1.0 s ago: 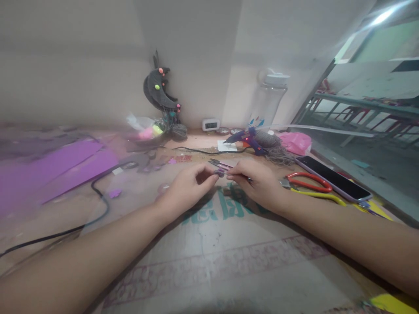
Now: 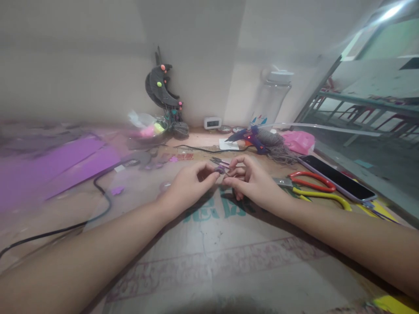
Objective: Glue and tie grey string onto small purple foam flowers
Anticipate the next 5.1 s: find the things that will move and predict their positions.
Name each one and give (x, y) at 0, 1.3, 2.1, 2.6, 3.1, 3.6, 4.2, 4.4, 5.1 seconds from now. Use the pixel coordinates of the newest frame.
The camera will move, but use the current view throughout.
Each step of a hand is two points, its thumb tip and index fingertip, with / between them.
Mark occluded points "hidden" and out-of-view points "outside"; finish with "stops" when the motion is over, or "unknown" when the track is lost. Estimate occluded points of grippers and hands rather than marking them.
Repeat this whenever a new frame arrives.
left hand: (217, 174)/(218, 178) (222, 176)/(220, 181) (223, 174)/(225, 176) (221, 172)/(220, 177) (220, 174)/(220, 178) (223, 175)/(223, 180) (227, 176)/(227, 175) (226, 176)/(227, 175) (222, 172)/(224, 178)
right hand: (223, 180)/(231, 169) (231, 168)/(231, 174) (230, 170)/(227, 176) (228, 174)/(226, 167) (231, 171)/(230, 175) (228, 168)/(228, 175) (226, 169)/(227, 175) (225, 170)/(225, 175) (229, 171)/(222, 164)

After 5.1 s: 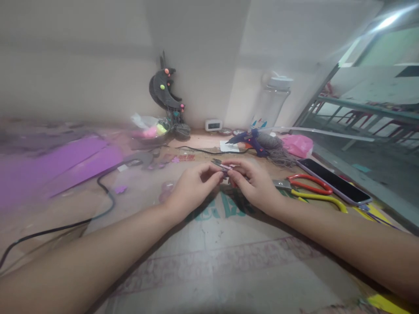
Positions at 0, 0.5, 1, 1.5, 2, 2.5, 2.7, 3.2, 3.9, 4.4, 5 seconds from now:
right hand: (230, 172)/(223, 166) (226, 171)/(228, 173) (225, 172)/(228, 174) (227, 170)/(225, 172) (231, 164)/(232, 163) (240, 155)/(235, 160) (236, 158)/(234, 165) (234, 164)/(233, 169) (232, 169)/(233, 166) (236, 170)/(236, 170) (237, 161)/(235, 170)

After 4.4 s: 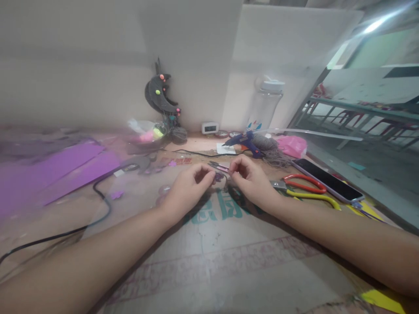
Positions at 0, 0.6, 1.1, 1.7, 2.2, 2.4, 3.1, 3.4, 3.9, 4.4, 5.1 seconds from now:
small purple foam flower with grey string: (218, 177) (218, 177) (219, 177) (219, 176) (219, 178) (219, 178) (219, 176) (228, 170) (225, 173) (222, 176) (220, 178)
left hand: (215, 173)/(215, 179) (216, 173)/(216, 179) (215, 173)/(216, 178) (214, 170)/(216, 178) (218, 174)/(222, 178) (218, 175)/(222, 180) (207, 165)/(210, 175) (203, 161)/(203, 169) (210, 170)/(206, 167) (210, 172)/(209, 167) (212, 176)/(212, 172)
right hand: (232, 172)/(231, 172) (232, 164)/(231, 172) (233, 167)/(228, 163) (222, 175)/(221, 178) (221, 177)/(222, 180) (220, 178)/(221, 180) (222, 173)/(222, 177) (232, 167)/(230, 171) (229, 169)/(227, 173) (226, 172)/(224, 177) (225, 175)/(223, 178)

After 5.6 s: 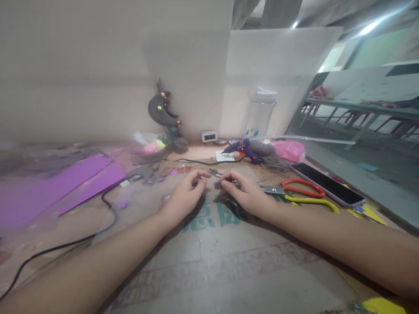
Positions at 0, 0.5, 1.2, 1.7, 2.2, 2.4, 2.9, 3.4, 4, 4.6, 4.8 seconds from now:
pink-handled thread snips: (217, 174) (217, 174) (217, 174) (217, 174) (217, 174) (217, 174) (217, 174) (217, 174) (221, 174) (224, 171) (233, 166)
left hand: (205, 179)/(209, 177) (206, 180)/(212, 179) (213, 183)/(215, 186) (212, 183)/(213, 187) (214, 184)/(215, 187) (215, 185)/(217, 188) (215, 181)/(217, 185) (215, 184)/(218, 185) (212, 182)/(212, 185) stops
right hand: (221, 182)/(219, 185) (221, 181)/(220, 184) (221, 180)/(221, 181) (218, 190)/(220, 197) (225, 175)/(219, 171) (221, 182)/(216, 182) (220, 184)/(218, 187) (219, 182)/(219, 186) (224, 181)/(220, 175) (229, 176)/(221, 170) (233, 164)/(230, 169)

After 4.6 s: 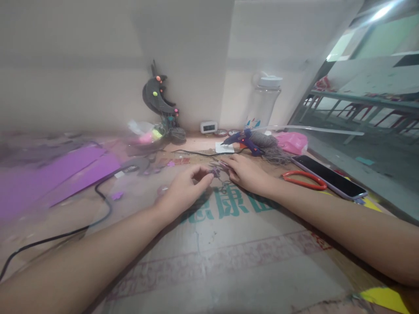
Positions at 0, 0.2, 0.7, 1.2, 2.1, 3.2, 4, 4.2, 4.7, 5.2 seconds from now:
pink-handled thread snips: (224, 163) (233, 157) (224, 171) stops
right hand: (229, 168)/(220, 162) (234, 156)/(230, 161) (225, 178)/(220, 167) (223, 176)/(219, 166) stops

